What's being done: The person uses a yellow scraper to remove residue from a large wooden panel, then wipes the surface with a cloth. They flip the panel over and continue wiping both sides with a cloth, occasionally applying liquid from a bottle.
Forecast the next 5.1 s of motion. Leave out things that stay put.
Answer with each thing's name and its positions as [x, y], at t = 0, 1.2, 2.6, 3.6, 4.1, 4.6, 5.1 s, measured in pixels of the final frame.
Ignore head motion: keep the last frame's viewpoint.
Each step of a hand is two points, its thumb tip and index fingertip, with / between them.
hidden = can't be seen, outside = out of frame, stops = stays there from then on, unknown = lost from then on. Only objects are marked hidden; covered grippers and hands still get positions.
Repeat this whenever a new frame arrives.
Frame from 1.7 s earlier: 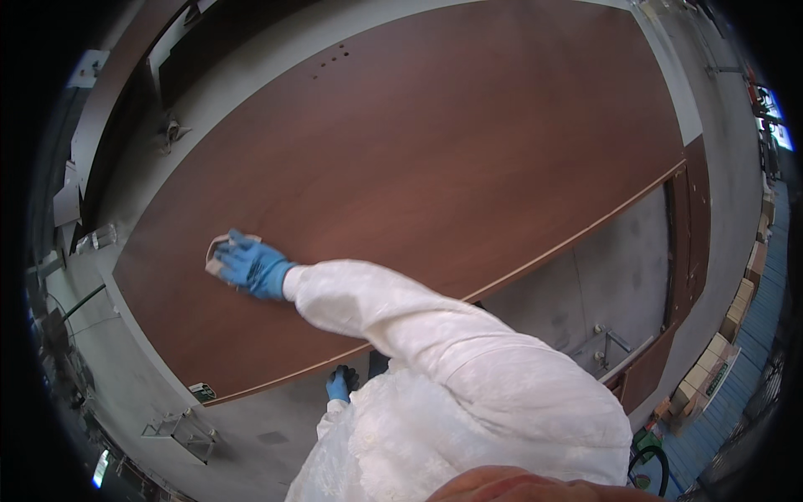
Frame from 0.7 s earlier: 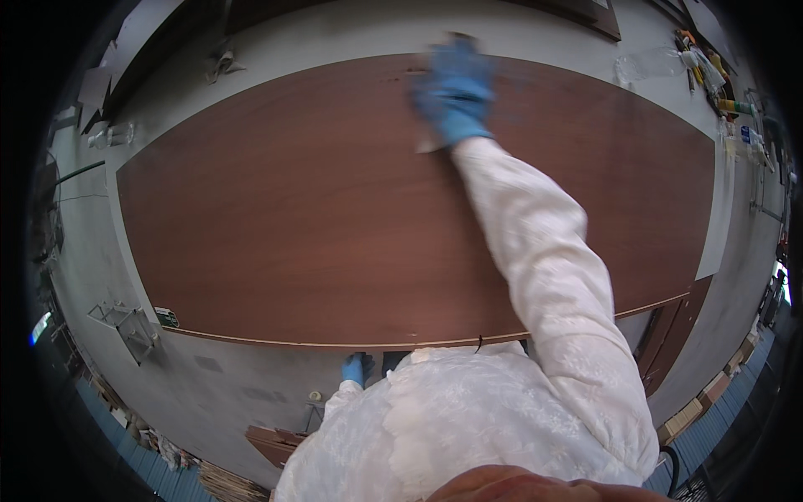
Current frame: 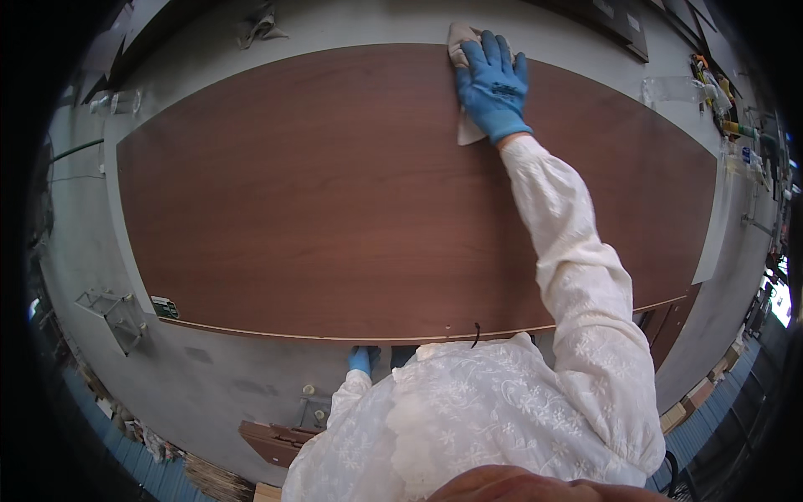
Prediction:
beige wiping cloth: [470, 73] [381, 89] [514, 83] [683, 172] [523, 201] [547, 224] [453, 218]
left hand: [361, 337]/[366, 338] [366, 322]/[369, 322] [397, 310]/[395, 310] [455, 324]/[448, 324] [424, 334]/[424, 335] [406, 327]/[413, 322] [368, 327]/[380, 308]
right hand: [455, 64]/[461, 38] [389, 112]/[389, 88] [518, 96]/[518, 78] [676, 167]/[685, 160] [530, 230]/[531, 209] [535, 253]/[543, 235] [464, 236]/[460, 226]

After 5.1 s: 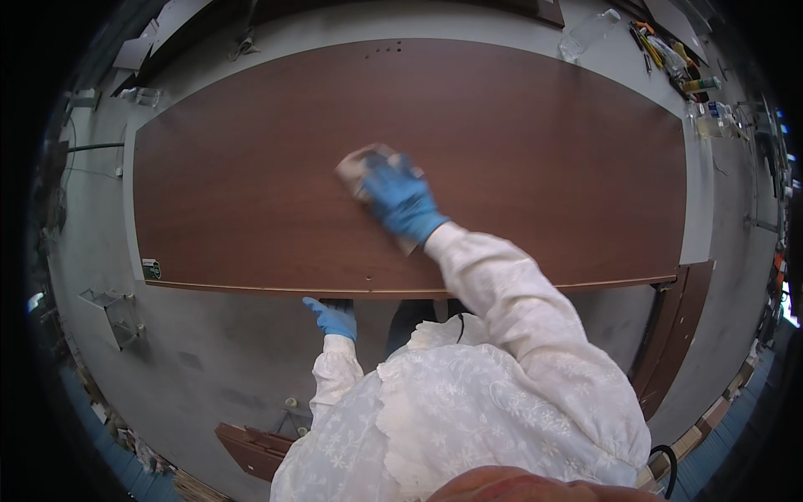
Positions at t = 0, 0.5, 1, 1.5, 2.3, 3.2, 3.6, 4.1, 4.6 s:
large brown wooden panel: [401, 151] [401, 151] [377, 162] [369, 170] [409, 176] [416, 100] [379, 100] [333, 163] [322, 158]
beige wiping cloth: [366, 176] [428, 38] [457, 20] stops
left hand: [310, 297]/[328, 286] [312, 293]/[320, 296] [315, 295]/[322, 295] [308, 278]/[318, 266] [280, 262]/[288, 255] [85, 360]/[103, 332] [93, 301]/[109, 286] unknown
right hand: [377, 191]/[369, 179] [440, 49]/[427, 28] [486, 62]/[493, 38] [493, 289]/[499, 256] [507, 269]/[502, 252] [722, 214]/[756, 213] [719, 197]/[749, 187] [772, 215]/[782, 177] unknown

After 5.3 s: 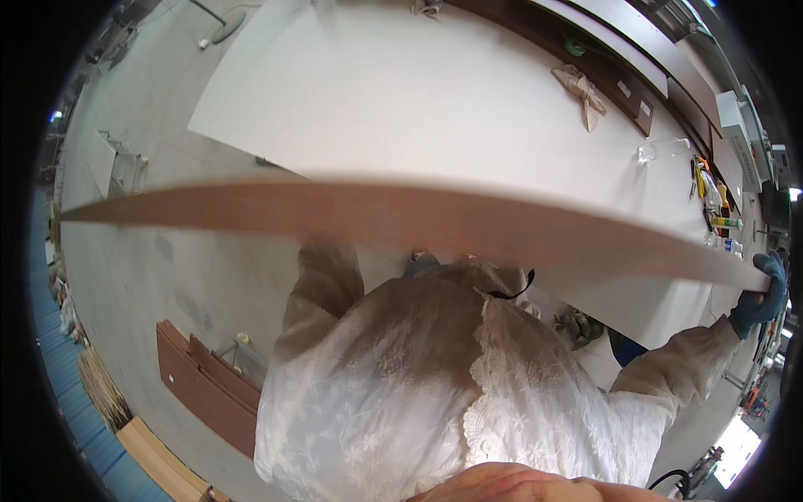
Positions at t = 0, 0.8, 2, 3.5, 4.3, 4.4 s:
large brown wooden panel: [420, 220] [401, 266] [465, 186] [487, 208] stops
beige wiping cloth: [581, 90] [581, 90] [581, 90] [582, 91] [607, 170] [569, 168]
left hand: [278, 192]/[301, 167] [265, 186]/[288, 185] [277, 204]/[290, 218] [480, 164]/[463, 132] [482, 159]/[465, 131] [477, 151]/[466, 131]
right hand: [761, 290]/[769, 263] [765, 348]/[756, 320] [655, 170]/[658, 180] [575, 98]/[583, 81] [590, 155]/[598, 144] [550, 158]/[557, 148]

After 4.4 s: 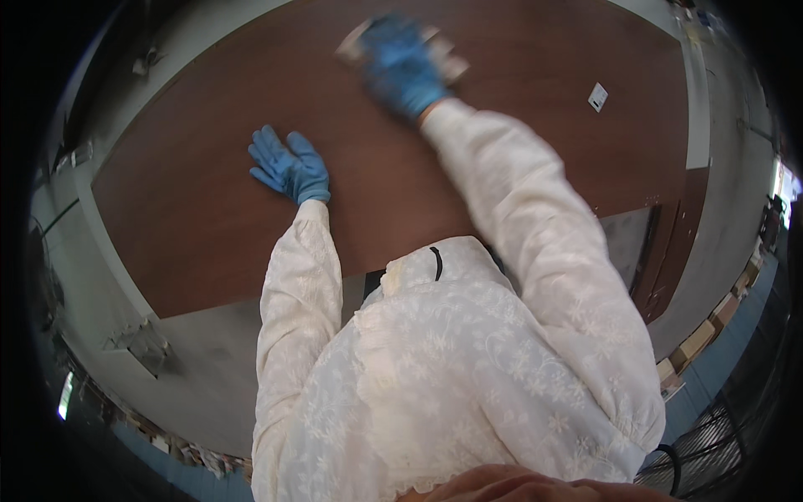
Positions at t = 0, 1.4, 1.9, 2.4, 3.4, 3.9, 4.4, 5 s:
beige wiping cloth: [401, 50] [545, 179] [581, 176] [669, 176] [672, 96] [671, 103] [657, 42] [649, 38]
left hand: [293, 136]/[268, 127] [442, 67]/[403, 48] [432, 67]/[389, 52] [434, 69]/[391, 56] [433, 89]/[397, 71] [436, 91]/[400, 74] [431, 96]/[395, 80] unknown
right hand: [370, 61]/[370, 42] [554, 191]/[569, 170] [587, 185]/[600, 158] [666, 174]/[674, 175] [675, 79]/[680, 82] [674, 99]/[684, 94] [659, 37]/[661, 32] [655, 42]/[660, 32]

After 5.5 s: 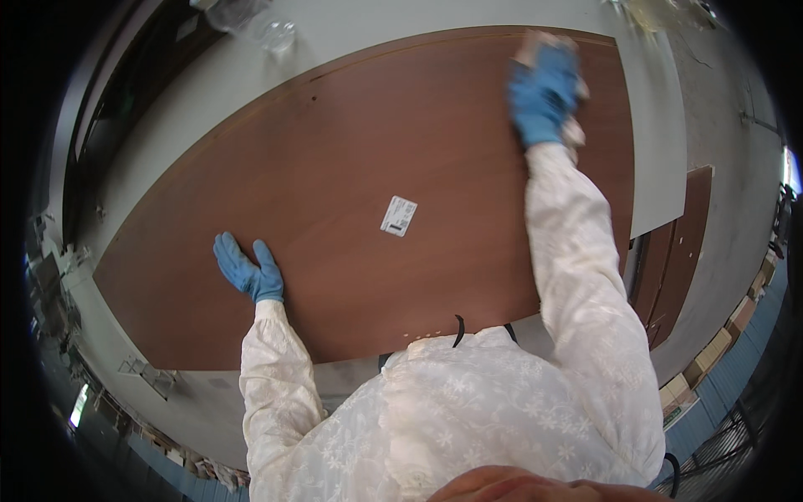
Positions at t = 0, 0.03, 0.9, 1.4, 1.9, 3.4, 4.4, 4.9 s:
beige wiping cloth: [552, 69] [519, 61] [584, 80] [243, 254] [628, 193] [145, 207] [168, 180] [262, 110]
left hand: [258, 243]/[226, 234] [259, 242]/[227, 234] [264, 237]/[232, 229] [194, 290]/[187, 282] [254, 345]/[245, 343] [184, 329]/[172, 333] stops
right hand: [522, 63]/[540, 48] [478, 61]/[494, 45] [562, 62]/[572, 59] [240, 270]/[223, 254] [626, 186]/[638, 173] [134, 224]/[130, 206] [161, 187]/[158, 172] [234, 115]/[249, 83]

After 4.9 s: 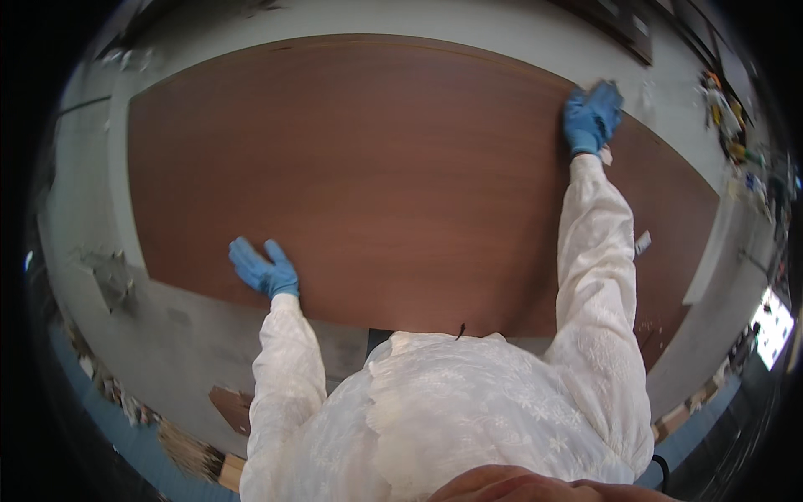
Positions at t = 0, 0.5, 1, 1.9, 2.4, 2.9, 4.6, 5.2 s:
beige wiping cloth: [602, 110] [542, 68] [178, 81] [305, 51] [137, 185] [140, 130] [219, 220] [186, 225]
left hand: [271, 241]/[240, 238] [263, 242]/[234, 235] [172, 222]/[150, 219] [172, 223]/[152, 218] [170, 228]/[152, 218] [149, 260]/[145, 251] [155, 276]/[153, 272] [166, 275]/[167, 269]
right hand: [575, 87]/[598, 81] [529, 68]/[552, 51] [172, 87]/[176, 61] [304, 44]/[327, 34] [143, 198]/[136, 178] [149, 125]/[150, 115] [223, 214]/[233, 196] [173, 233]/[173, 231]

